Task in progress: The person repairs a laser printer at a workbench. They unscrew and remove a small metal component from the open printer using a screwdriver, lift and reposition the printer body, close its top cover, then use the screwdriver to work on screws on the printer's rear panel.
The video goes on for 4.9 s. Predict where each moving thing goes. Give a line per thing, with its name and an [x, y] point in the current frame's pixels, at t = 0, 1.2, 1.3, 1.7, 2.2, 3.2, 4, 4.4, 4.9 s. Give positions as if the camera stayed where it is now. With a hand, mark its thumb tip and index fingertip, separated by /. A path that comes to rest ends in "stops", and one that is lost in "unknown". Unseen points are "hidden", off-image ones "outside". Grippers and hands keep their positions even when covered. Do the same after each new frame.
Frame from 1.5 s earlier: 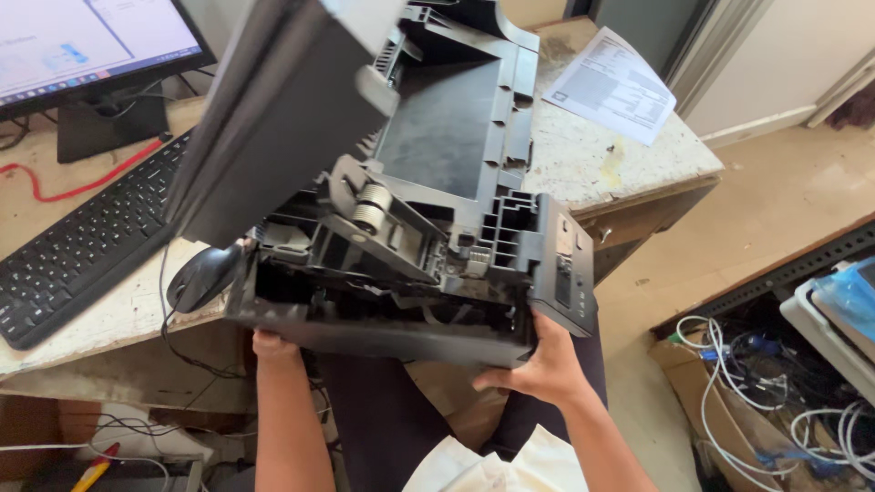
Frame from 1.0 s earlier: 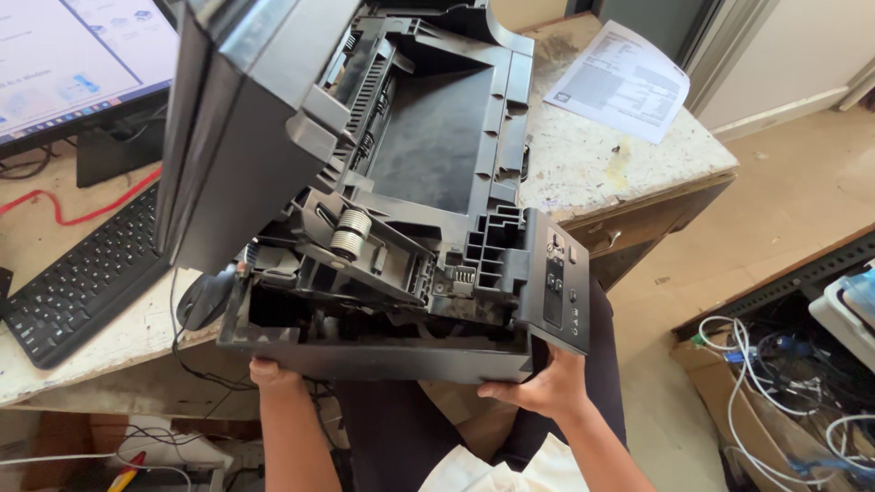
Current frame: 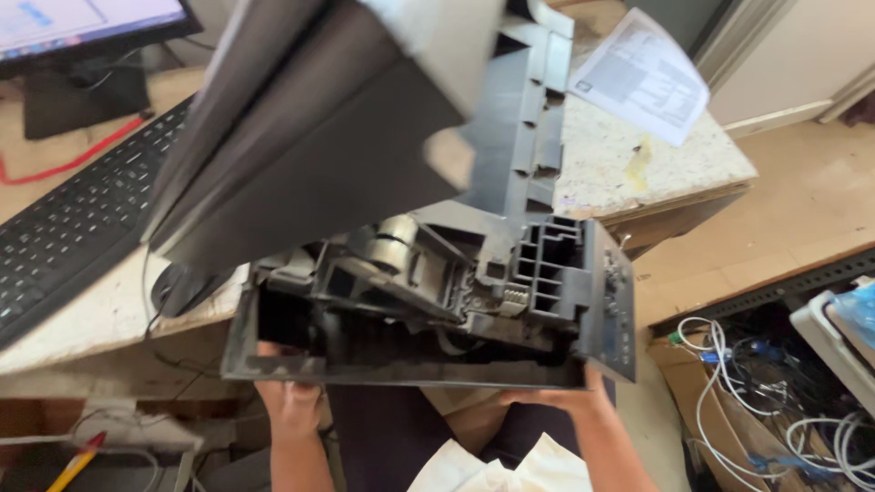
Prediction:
black laser printer: [417, 205] [429, 194] [428, 185] [443, 194] [473, 167] [493, 169] [485, 150] [483, 144] [488, 155]
black printer side panel: [403, 376] [426, 353] [428, 350] [436, 341] [487, 338] [516, 308] [501, 286] [489, 281] [491, 294]
left hand: [305, 381]/[290, 317] [301, 371]/[276, 266] [316, 370]/[299, 282] [322, 365]/[265, 274] [370, 390]/[303, 283] [394, 356]/[358, 280] [377, 324]/[356, 240] [370, 306]/[363, 240] [352, 307]/[361, 244]
right hand: [506, 394]/[530, 331] [470, 379]/[495, 347] [472, 381]/[500, 340] [470, 369]/[497, 340] [513, 361]/[538, 321] [556, 308]/[571, 275] [538, 296]/[559, 268] [534, 296]/[556, 267] [505, 351]/[530, 345]

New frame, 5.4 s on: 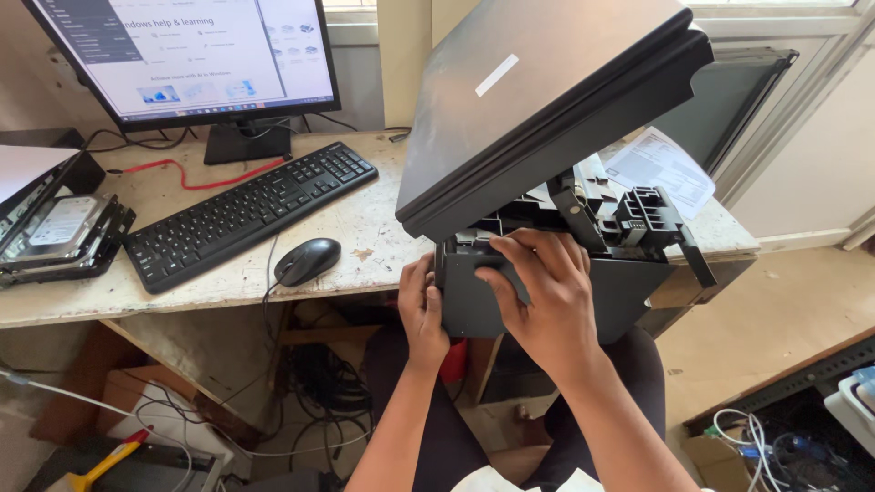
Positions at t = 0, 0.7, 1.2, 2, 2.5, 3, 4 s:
black printer side panel: [554, 294] [550, 297] [538, 294] [532, 295] [543, 295] [531, 291] [552, 286]
left hand: [432, 284]/[435, 251] [434, 285]/[435, 251] [434, 285]/[435, 253] [429, 286]/[440, 254] [459, 290]/[447, 244] [454, 285]/[449, 253] [464, 285]/[447, 241]
right hand: [482, 271]/[496, 239] [465, 279]/[491, 229] [524, 317]/[560, 300] [635, 302]/[607, 279] [504, 375]/[547, 385] [573, 321]/[604, 348] [499, 432]/[523, 411]

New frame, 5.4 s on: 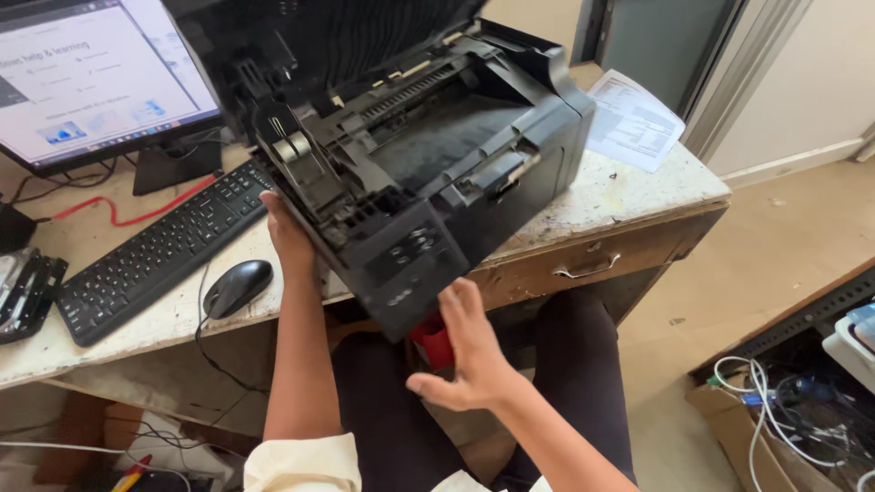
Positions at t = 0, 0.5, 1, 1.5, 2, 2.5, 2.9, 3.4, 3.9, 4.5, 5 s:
black laser printer: [417, 150] [424, 147] [414, 165] [434, 159] [427, 162] [441, 150] [440, 154] [425, 165] [426, 175] [433, 154] [460, 157]
black printer side panel: [312, 230] [320, 240] [324, 233] [317, 228] [316, 224] [312, 226] [308, 227] [302, 228] [304, 236] [325, 231] [476, 249]
left hand: [257, 184]/[301, 174] [264, 184]/[282, 164] [262, 180]/[286, 162] [259, 182]/[286, 163] [256, 179]/[283, 159] [257, 178]/[287, 156] [257, 181]/[293, 160] [249, 179]/[306, 169] [242, 180]/[289, 170] [252, 181]/[305, 163] [353, 272]/[347, 259]
right hand: [417, 378]/[442, 281] [457, 92]/[471, 99] [449, 86]/[425, 35] [474, 171]/[455, 129] [336, 268]/[365, 195] [489, 215]/[586, 136] [368, 262]/[397, 190] [561, 123]/[547, 97] [544, 138]/[550, 99] [393, 335]/[466, 251] [533, 296]/[541, 249]

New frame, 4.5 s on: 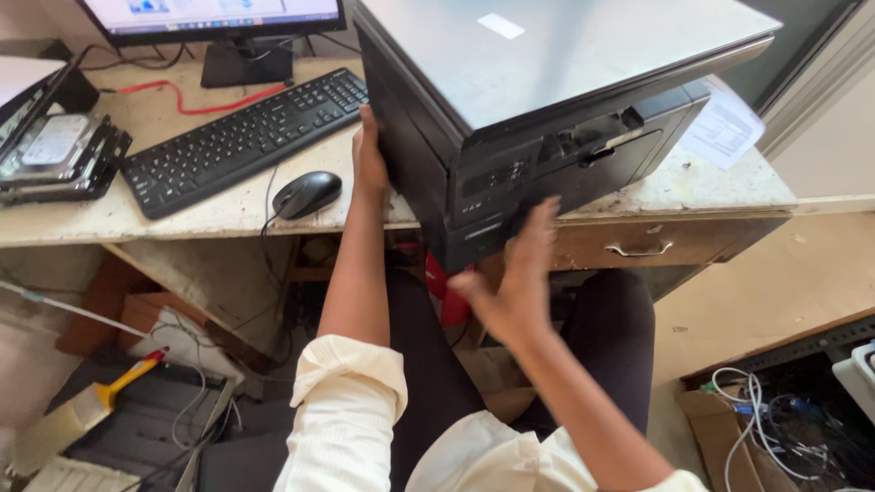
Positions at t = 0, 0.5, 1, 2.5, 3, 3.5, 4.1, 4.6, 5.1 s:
black laser printer: [533, 102] [560, 113] [543, 108] [489, 99] [492, 102] [480, 118] [503, 109] [506, 113] [483, 131]
black printer side panel: [407, 157] [549, 205] hidden hidden hidden hidden hidden hidden hidden
wooden desk drawer: [636, 243] [636, 243] [636, 243] [631, 246] [668, 275] [692, 319] stops
green-handled screwdriver: hidden hidden hidden hidden [656, 216] [656, 216] [605, 243] [742, 144] [717, 171]
left hand: [359, 89]/[400, 86] [437, 200]/[423, 189] [533, 241]/[517, 222] [356, 123]/[379, 158] [350, 122]/[372, 155] [349, 127]/[373, 152] [351, 121]/[376, 158] [358, 119]/[379, 157] [353, 128]/[377, 151]
right hand: [459, 268]/[552, 201] [586, 263]/[603, 221] [663, 191]/[681, 167] [642, 226]/[649, 234] [721, 288]/[701, 294] [583, 302]/[603, 289] [561, 286]/[573, 279] [694, 162]/[695, 155] [687, 175]/[693, 156]

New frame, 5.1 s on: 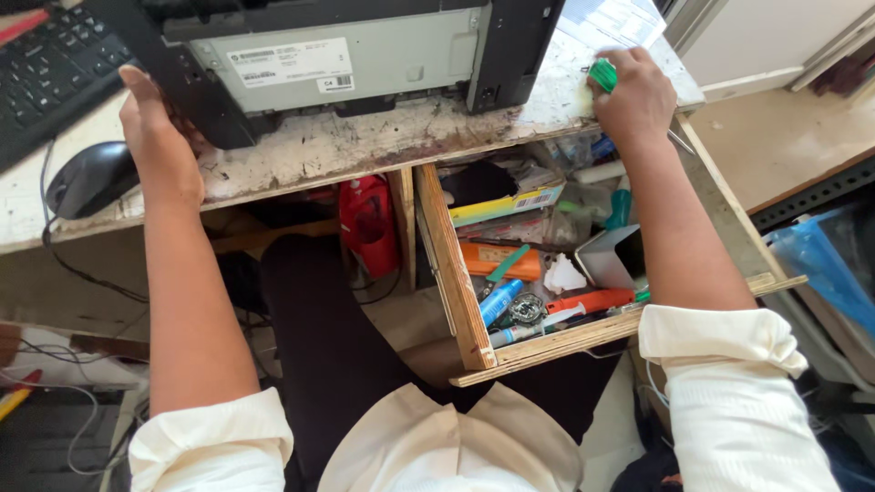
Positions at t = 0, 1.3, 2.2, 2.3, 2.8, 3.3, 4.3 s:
black laser printer: [335, 48] [331, 100] outside stops
green-handled screwdriver: [602, 77] [486, 218] [620, 103] [640, 92] [628, 90] [643, 128] [621, 161]
round magnet covered with screws: [525, 309] [525, 309] [541, 311] [542, 311] [559, 235] [497, 145] [504, 157]
left hand: [114, 68]/[186, 96] [124, 85]/[169, 100] [517, 304]/[561, 290] [507, 316]/[547, 296] [541, 252]/[552, 212] [493, 167]/[474, 117] [520, 171]/[495, 136]
right hand: [590, 77]/[596, 52] [530, 277]/[528, 262] [517, 99]/[544, 112] [525, 91]/[556, 110] [537, 78]/[562, 99] [515, 155]/[521, 140] [530, 165]/[508, 155]

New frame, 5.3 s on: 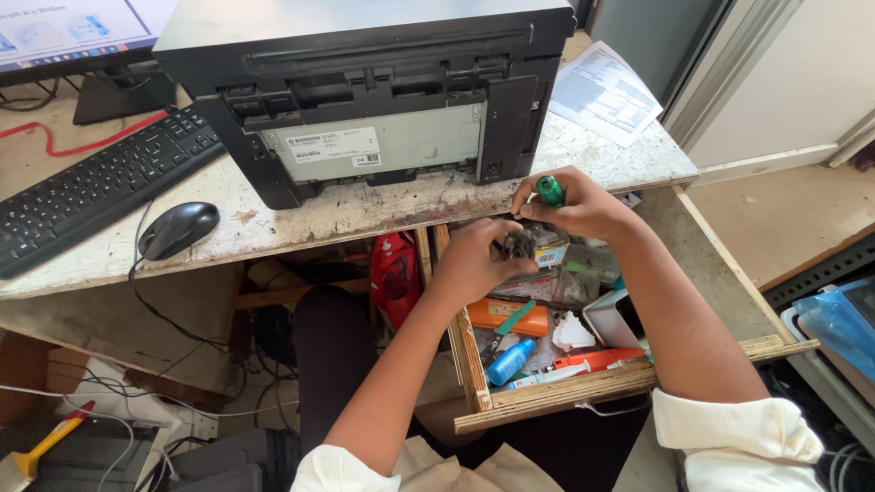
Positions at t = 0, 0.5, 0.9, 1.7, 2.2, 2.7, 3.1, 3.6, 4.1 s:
green-handled screwdriver: [550, 190] [554, 188] [584, 175] [559, 197] [556, 200] [540, 213] [542, 207] [549, 201] [547, 201]
round magnet covered with screws: [515, 246] [507, 327] [526, 250] [505, 238] [509, 244] [508, 232] [507, 225] [500, 229] [501, 232]
left hand: [540, 274]/[519, 231] [489, 353]/[507, 313] [533, 279]/[529, 236] [517, 265]/[508, 220] [512, 265]/[513, 225] [507, 262]/[498, 205] [511, 247]/[501, 200] [522, 254]/[501, 208] [521, 258]/[502, 207]
right hand: [522, 212]/[518, 211] [524, 211]/[521, 211] [544, 205]/[538, 199] [523, 232]/[518, 220] [523, 239]/[528, 224] [521, 258]/[512, 215] [517, 252]/[514, 207] [520, 223]/[514, 205] [517, 222]/[511, 207]

